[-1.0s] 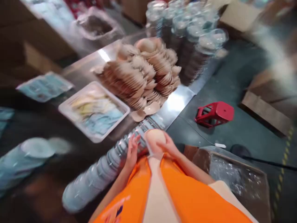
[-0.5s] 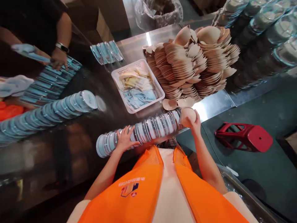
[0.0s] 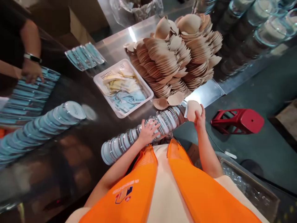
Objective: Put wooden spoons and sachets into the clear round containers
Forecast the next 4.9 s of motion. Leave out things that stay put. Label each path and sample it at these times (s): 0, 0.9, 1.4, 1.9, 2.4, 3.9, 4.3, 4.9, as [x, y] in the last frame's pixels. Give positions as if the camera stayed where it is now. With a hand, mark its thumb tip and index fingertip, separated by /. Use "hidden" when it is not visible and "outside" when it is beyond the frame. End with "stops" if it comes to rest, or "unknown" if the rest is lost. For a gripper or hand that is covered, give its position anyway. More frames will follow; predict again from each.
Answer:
beige wooden spoon: [161, 103] [161, 103] [161, 103] [161, 103] [160, 102] [187, 126] hidden hidden
beige wooden spoon: [176, 98] [176, 98] [176, 98] [176, 98] [176, 98] [187, 126] hidden hidden
left hand: [158, 132]/[158, 125] [169, 128]/[170, 128] [170, 128]/[169, 128] [171, 124]/[177, 118] [162, 110]/[162, 111] [166, 129]/[166, 125] [164, 132]/[164, 129] [164, 132]/[164, 130]
right hand: [195, 111]/[200, 105] [169, 128]/[169, 121] [169, 130]/[170, 129] [178, 133]/[173, 130] [160, 106]/[159, 106] [192, 123]/[188, 118] [174, 134]/[175, 126] [168, 125]/[168, 120]

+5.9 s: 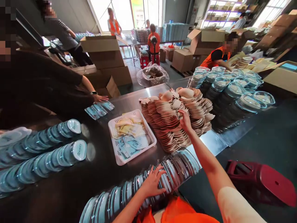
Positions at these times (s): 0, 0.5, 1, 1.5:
stack of beige wooden spoons: [170, 120] [171, 120] [175, 127] [180, 135]
left hand: [163, 191]/[165, 173] [164, 186]/[164, 169] [180, 130]/[182, 130] [178, 119]/[179, 126]

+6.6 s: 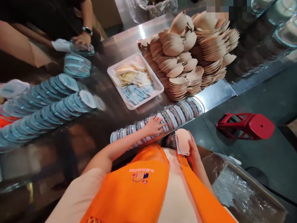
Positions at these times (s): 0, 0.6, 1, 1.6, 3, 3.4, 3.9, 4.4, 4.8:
beige wooden spoon: [178, 81] [178, 81] [178, 81] [177, 78] [173, 106] [166, 116] hidden hidden hidden
left hand: [162, 128]/[165, 125] [163, 128]/[165, 127] [164, 126]/[169, 124] [165, 126]/[168, 116] [167, 110]/[166, 104] [160, 104]/[163, 99] [153, 135]/[155, 117] [156, 137]/[155, 118] [151, 100]/[153, 99]
right hand: [188, 138]/[187, 131] [164, 125]/[162, 118] [168, 128]/[167, 128] [176, 83]/[176, 84] [173, 101]/[174, 100] [170, 110]/[170, 106] [153, 128]/[151, 118] [162, 130]/[160, 121] [174, 85]/[175, 86]

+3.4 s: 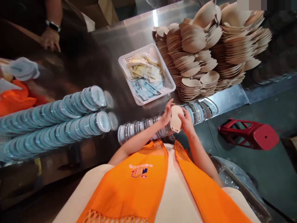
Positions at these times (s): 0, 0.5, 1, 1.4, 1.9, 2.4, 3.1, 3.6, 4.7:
beige wooden spoon: [191, 82] [191, 82] [191, 82] [189, 83] [179, 117] [179, 125] [168, 132] hidden hidden
pale blue sachet: hidden hidden hidden hidden [158, 88] [174, 109] [160, 129] hidden hidden
left hand: [171, 105]/[173, 100] [158, 134]/[162, 117] [160, 136]/[162, 117] [161, 98]/[162, 98] [163, 89]/[163, 90] [171, 113]/[171, 111] [155, 131]/[153, 115] [151, 135]/[153, 120] [154, 127]/[155, 118]
right hand: [181, 113]/[180, 107] [159, 127]/[159, 117] [168, 131]/[167, 122] [186, 85]/[188, 87] [184, 126]/[183, 126] [181, 136]/[179, 134] [172, 125]/[169, 121] [155, 135]/[154, 124] [193, 90]/[192, 85]

